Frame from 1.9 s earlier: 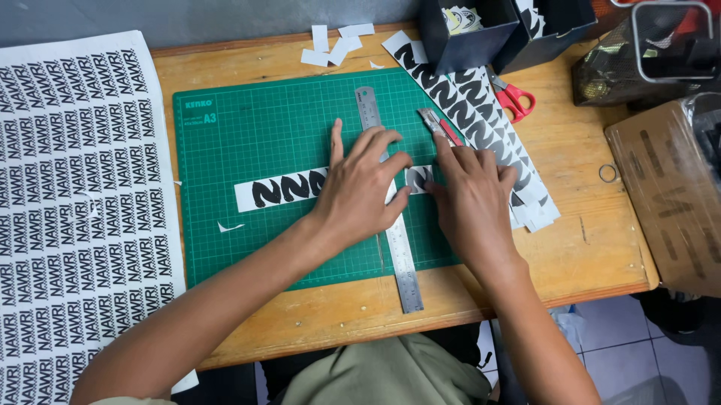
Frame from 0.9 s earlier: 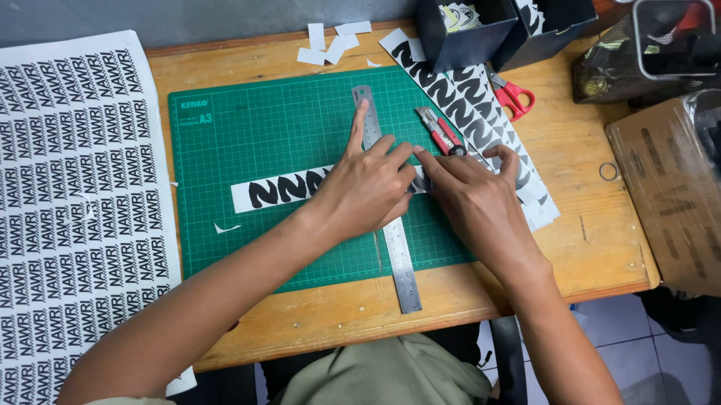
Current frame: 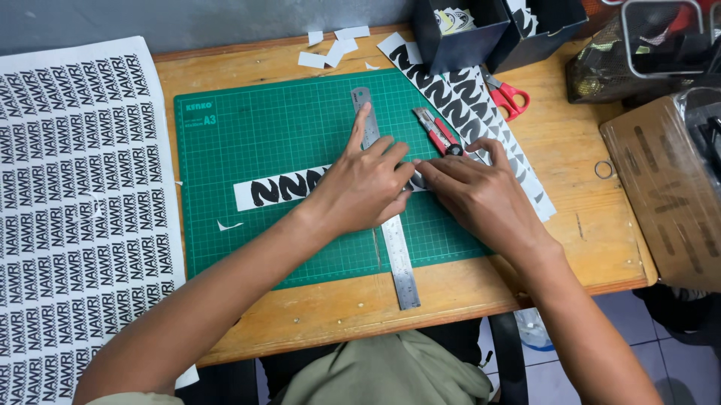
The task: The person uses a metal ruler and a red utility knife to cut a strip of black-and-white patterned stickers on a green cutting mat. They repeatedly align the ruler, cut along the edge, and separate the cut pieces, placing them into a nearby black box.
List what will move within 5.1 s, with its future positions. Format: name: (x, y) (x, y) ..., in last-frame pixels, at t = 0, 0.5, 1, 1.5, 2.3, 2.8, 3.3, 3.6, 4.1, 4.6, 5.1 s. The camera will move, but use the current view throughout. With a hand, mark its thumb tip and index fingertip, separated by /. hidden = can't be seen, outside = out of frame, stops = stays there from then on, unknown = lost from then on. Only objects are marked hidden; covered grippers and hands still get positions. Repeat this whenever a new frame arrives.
short black-and-white sticker strip: (314, 183) (314, 183) (314, 183) (314, 183) (314, 183) (314, 183) (314, 183) (314, 183) (314, 183) (308, 177) (334, 170)
square N sticker piece: (417, 178) (416, 178) (416, 172) (414, 157) (448, 113) (578, 11) (551, 13) (552, 15) hidden hidden hidden
left hand: (406, 192)/(403, 172) (402, 186)/(400, 175) (399, 182)/(409, 161) (409, 155)/(404, 161) (443, 133)/(436, 139) (558, 23)/(554, 41) outside (558, 2)/(554, 15) (505, 46)/(499, 57) (353, 222)/(349, 172) (392, 209)/(378, 158)
right hand: (431, 179)/(417, 168) (427, 186)/(428, 181) (421, 178)/(428, 176) (439, 159)/(444, 178) (459, 131)/(451, 138) (567, 40)/(561, 55) (562, 15)/(549, 41) (564, 15)/(551, 41) (515, 74)/(503, 74) (393, 200)/(403, 177) (450, 164)/(456, 142)

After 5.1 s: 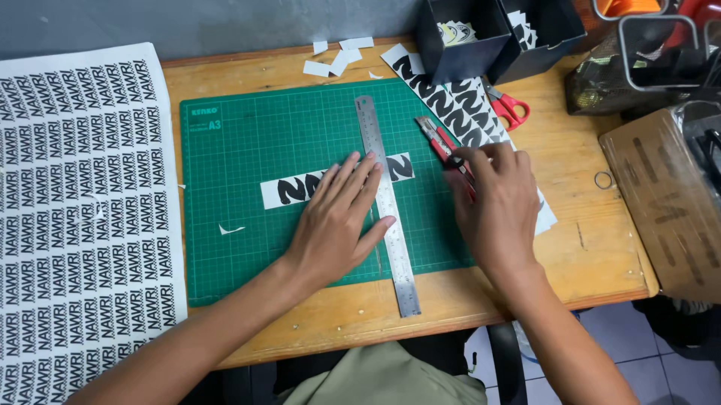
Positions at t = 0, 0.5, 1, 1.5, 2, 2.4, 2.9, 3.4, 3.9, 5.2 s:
red utility knife: (451, 156) (442, 150) (424, 143) (422, 144) (414, 159) (411, 159) (413, 159) (423, 146) (434, 145) (422, 149)
left hand: (395, 220)/(381, 170) (388, 210)/(384, 171) (387, 209)/(383, 172) (381, 202)/(374, 176) (400, 213)/(378, 178) (401, 212)/(379, 171) (405, 217)/(378, 167) stops
right hand: (452, 176)/(458, 156) (449, 172)/(457, 149) (411, 160)/(424, 127) (412, 159)/(424, 131) (404, 172)/(403, 139) (404, 173)/(404, 143) (402, 173)/(405, 145) (408, 158)/(420, 131) (414, 156)/(422, 124) (414, 167)/(422, 126)

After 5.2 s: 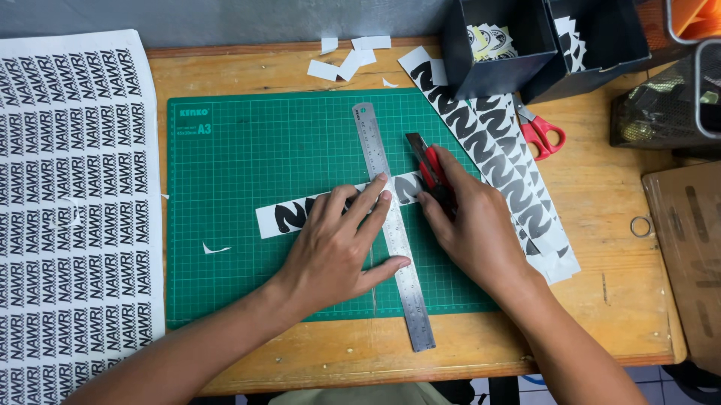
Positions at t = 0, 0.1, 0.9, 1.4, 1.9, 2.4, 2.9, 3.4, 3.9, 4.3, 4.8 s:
red utility knife: (434, 175) (434, 176) (432, 180) (431, 180) (430, 181) (429, 181) (429, 181) (430, 183) (410, 214) (399, 214) (409, 246)
short black-and-white sticker strip: (340, 205) (340, 205) (340, 206) (342, 206) (341, 206) (340, 206) (340, 205) (339, 205) (338, 205) (334, 205) (321, 209)
right hand: (423, 195)/(436, 147) (422, 195)/(435, 147) (425, 205)/(436, 149) (424, 206)/(434, 150) (424, 207)/(434, 152) (424, 209)/(432, 152) (424, 208)/(431, 152) (425, 209)/(434, 153) (410, 242)/(409, 187) (411, 242)/(403, 186) (420, 275)/(416, 217)

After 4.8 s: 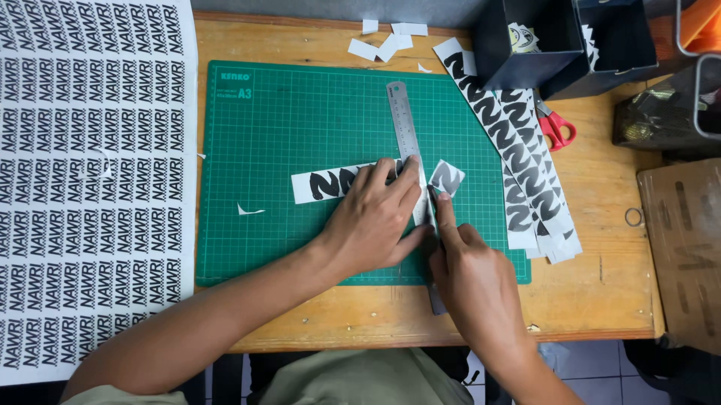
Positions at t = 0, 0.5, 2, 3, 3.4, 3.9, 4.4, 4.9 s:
metal ruler: (418, 198) (415, 209) (416, 210) (419, 213) stops
red utility knife: (435, 223) (479, 238) (480, 209) (625, 125) (618, 103) (462, 176) (459, 176) (453, 178)
short black-and-white sticker strip: (357, 181) (358, 179) (363, 181) (351, 174) (359, 178) (370, 183) (397, 180) (394, 173)
square N sticker piece: (447, 177) (447, 177) (454, 162) (633, 64) (609, 53) hidden hidden hidden
left hand: (429, 227)/(416, 179) (428, 219)/(406, 193) (429, 219)/(441, 170) (561, 144)/(627, 81) (556, 121)/(608, 56) (392, 199)/(410, 166) (433, 234)/(416, 168) (436, 232)/(420, 171)
right hand: (443, 250)/(444, 196) (479, 263)/(476, 209) (480, 223)/(470, 177) (619, 141)/(643, 82) (612, 117)/(639, 56) (458, 197)/(456, 142) (439, 190)/(462, 139) (439, 188)/(450, 147)

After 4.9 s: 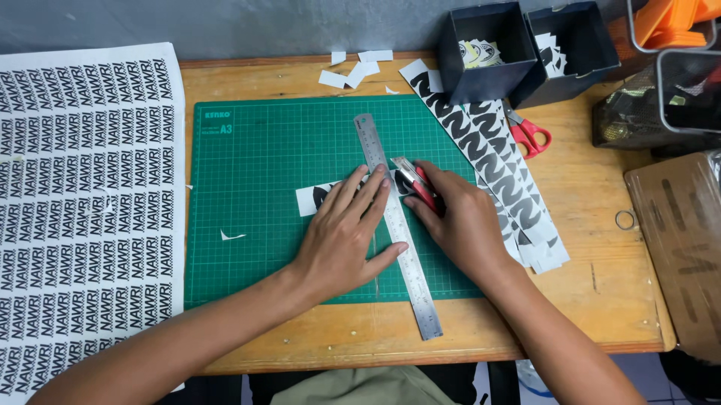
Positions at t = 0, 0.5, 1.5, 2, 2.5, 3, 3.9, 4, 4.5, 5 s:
red utility knife: (424, 191) (421, 191) (451, 178) (444, 179) (443, 179) (440, 181) (440, 177) (437, 186) (415, 198) (412, 199)
right hand: (411, 202)/(417, 161) (411, 202)/(418, 162) (434, 187)/(448, 150) (430, 188)/(445, 144) (430, 190)/(443, 149) (425, 188)/(440, 151) (438, 198)/(445, 157) (432, 209)/(438, 167) (420, 223)/(417, 179) (419, 224)/(415, 181)

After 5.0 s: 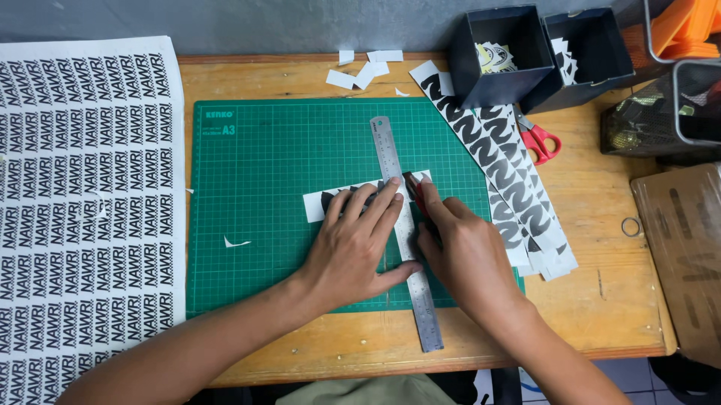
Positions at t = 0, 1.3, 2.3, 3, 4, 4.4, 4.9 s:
metal ruler: (406, 233) (409, 228) (405, 230) (403, 231) (402, 231) (405, 234) (416, 246)
red utility knife: (422, 205) (446, 187) (424, 204) (411, 219) (478, 263) (463, 251) (520, 224)
short black-and-white sticker strip: (367, 197) (375, 193) (366, 196) (360, 196) (349, 201) (352, 203) (359, 212)
square N sticker piece: hidden hidden hidden (419, 184) (419, 184) (441, 203) (500, 150)
left hand: (419, 266)/(400, 199) (422, 261)/(402, 199) (419, 265)/(402, 199) (411, 269)/(398, 201) (418, 261)/(425, 203) (421, 262)/(428, 203) (484, 196)/(489, 134)
right hand: (429, 230)/(425, 186) (441, 202)/(448, 160) (427, 228)/(425, 183) (430, 240)/(419, 188) (471, 276)/(470, 234) (462, 263)/(447, 207) (519, 228)/(519, 165)

